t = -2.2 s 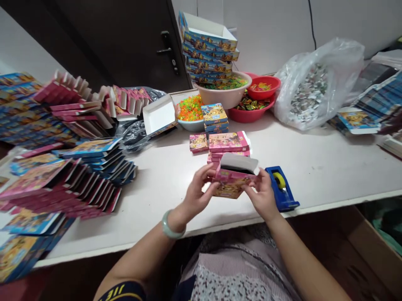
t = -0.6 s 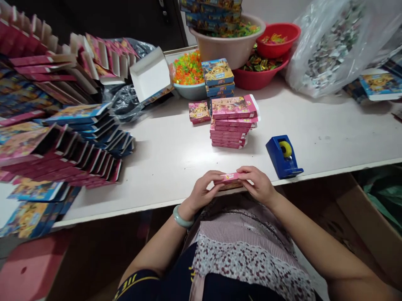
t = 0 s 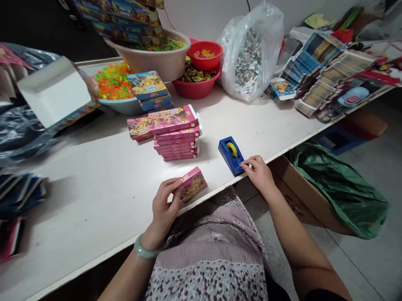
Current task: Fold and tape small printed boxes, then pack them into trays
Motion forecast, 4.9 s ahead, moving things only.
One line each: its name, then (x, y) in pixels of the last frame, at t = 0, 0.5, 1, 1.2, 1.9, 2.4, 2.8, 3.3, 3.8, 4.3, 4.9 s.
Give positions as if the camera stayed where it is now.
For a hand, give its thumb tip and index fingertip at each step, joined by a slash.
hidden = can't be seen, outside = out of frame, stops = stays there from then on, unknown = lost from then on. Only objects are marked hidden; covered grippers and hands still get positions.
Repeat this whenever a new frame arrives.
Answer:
small pink printed box: (192, 184) (193, 185) (191, 188) (131, 168) (138, 126) stops
small pink printed box: (171, 120) (171, 120) (171, 120) (171, 120) (175, 121) (178, 167) (184, 194) (184, 198) (186, 199) (190, 186) (193, 188)
left hand: (181, 189)/(183, 183) (184, 191)/(186, 185) (179, 193)/(186, 181) (115, 164)/(116, 159) (165, 130)/(165, 117) (156, 178)/(137, 158) (165, 195)/(168, 189) (175, 197)/(174, 197) (176, 206)/(176, 196) (178, 192)/(180, 185) (183, 195)/(184, 185)
right hand: (242, 164)/(242, 165) (232, 181)/(232, 184) (195, 184)/(195, 167) (199, 182)/(197, 168) (194, 175)/(191, 174) (191, 169)/(195, 151) (194, 183)/(188, 180) (189, 189)/(190, 187) (196, 196)/(191, 193) (242, 164)/(242, 165) (208, 193)/(205, 190)

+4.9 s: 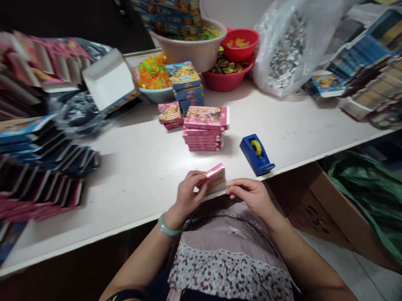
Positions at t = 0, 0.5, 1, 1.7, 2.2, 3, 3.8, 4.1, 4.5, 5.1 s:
small pink printed box: (214, 179) (185, 162) (167, 114) (167, 110) stops
small pink printed box: (205, 117) (205, 117) (205, 117) (179, 114) (199, 186) (199, 193) (208, 177) (208, 177) (209, 180) (153, 137)
left hand: (204, 183)/(207, 174) (166, 158)/(166, 154) (153, 102)/(152, 98) (169, 133)/(161, 112) (185, 186)/(186, 183) (191, 199)/(194, 193) (197, 180)/(199, 174) (197, 181)/(198, 175) (202, 183)/(202, 171) (131, 132)/(132, 126)
right hand: (230, 186)/(226, 183) (213, 175)/(213, 160) (223, 161)/(223, 157) (218, 147)/(223, 126) (211, 178)/(203, 178) (209, 191)/(203, 188) (266, 162)/(264, 164) (267, 170)/(268, 173) (219, 187)/(216, 184) (213, 175)/(212, 162)

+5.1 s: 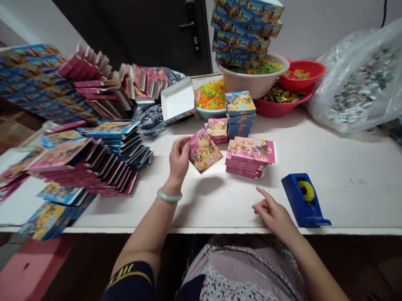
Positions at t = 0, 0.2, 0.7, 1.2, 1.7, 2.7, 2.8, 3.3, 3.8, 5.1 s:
small pink printed box: (205, 150) (213, 127) (217, 123) (217, 123) (217, 123) (217, 123) (217, 123) (217, 123) (217, 123) hidden
small pink printed box: (252, 150) (252, 150) (255, 148) (248, 190) (240, 212) (248, 212) (250, 208) (252, 206) (253, 208) (210, 134)
left hand: (192, 144)/(193, 139) (202, 116)/(205, 114) (248, 159)/(253, 145) (235, 194)/(228, 169) (228, 200)/(231, 191) (236, 208)/(240, 204) (240, 207)/(245, 204) (241, 205)/(246, 201) (242, 206)/(248, 202) (198, 126)/(200, 122)
right hand: (254, 204)/(253, 188) (256, 207)/(251, 199) (261, 201)/(255, 197) (260, 193)/(269, 176) (256, 200)/(253, 191) (293, 222)/(288, 206) (325, 221)/(318, 211) (329, 219)/(320, 218) (324, 218)/(316, 217) (264, 187)/(268, 172)

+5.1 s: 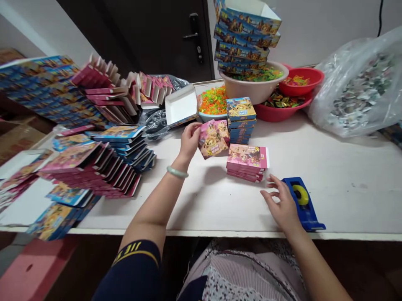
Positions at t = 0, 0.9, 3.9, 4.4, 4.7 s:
small pink printed box: (247, 156) (243, 166) (254, 215) (256, 216) (253, 227)
left hand: (200, 131)/(202, 127) (241, 188)/(247, 174) (241, 223)/(245, 215) (245, 227)/(248, 220) (245, 232)/(254, 216)
right hand: (264, 191)/(268, 176) (256, 171)/(260, 161) unknown

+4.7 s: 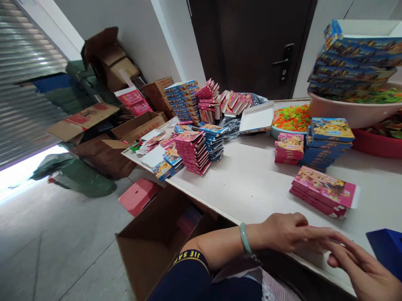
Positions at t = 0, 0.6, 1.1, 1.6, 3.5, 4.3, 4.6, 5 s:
small pink printed box: (317, 247) (280, 173) (290, 134) (296, 131) stops
small pink printed box: (325, 186) (325, 186) (325, 186) (324, 173) (304, 217) (316, 226) (326, 231) (309, 206)
left hand: (310, 242)/(327, 233) (272, 158)/(275, 156) (288, 115)/(286, 115) (321, 183)/(338, 180) (300, 216)/(310, 213) (310, 222)/(321, 219) (318, 228)/(338, 222) (302, 192)/(307, 189)
right hand: (332, 248)/(332, 236) (317, 227)/(316, 213) (345, 222)/(340, 217) (357, 199)/(359, 188) unknown

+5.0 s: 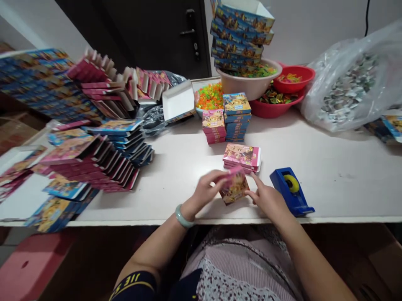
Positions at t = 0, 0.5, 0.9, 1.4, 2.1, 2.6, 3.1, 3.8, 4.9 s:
small pink printed box: (234, 185) (213, 116) (215, 114) (215, 114) (215, 114) (215, 114) (215, 114) (215, 114) hidden
small pink printed box: (242, 155) (242, 155) (243, 153) (234, 192) (232, 204) (235, 206) (245, 196) (251, 200) (213, 113)
left hand: (224, 177)/(227, 172) (203, 101)/(205, 99) (239, 163)/(246, 155) (225, 191)/(225, 178) (227, 197)/(227, 196) (226, 205)/(228, 199) (236, 194)/(241, 190) (243, 201)/(250, 192) (205, 98)/(202, 95)
right hand: (246, 192)/(249, 176) (253, 182)/(251, 176) (253, 165)/(255, 158) (247, 188)/(245, 179) (242, 195)/(242, 196) (245, 205)/(240, 201) (308, 200)/(305, 200) (275, 214)/(268, 210) (254, 172)/(253, 167)

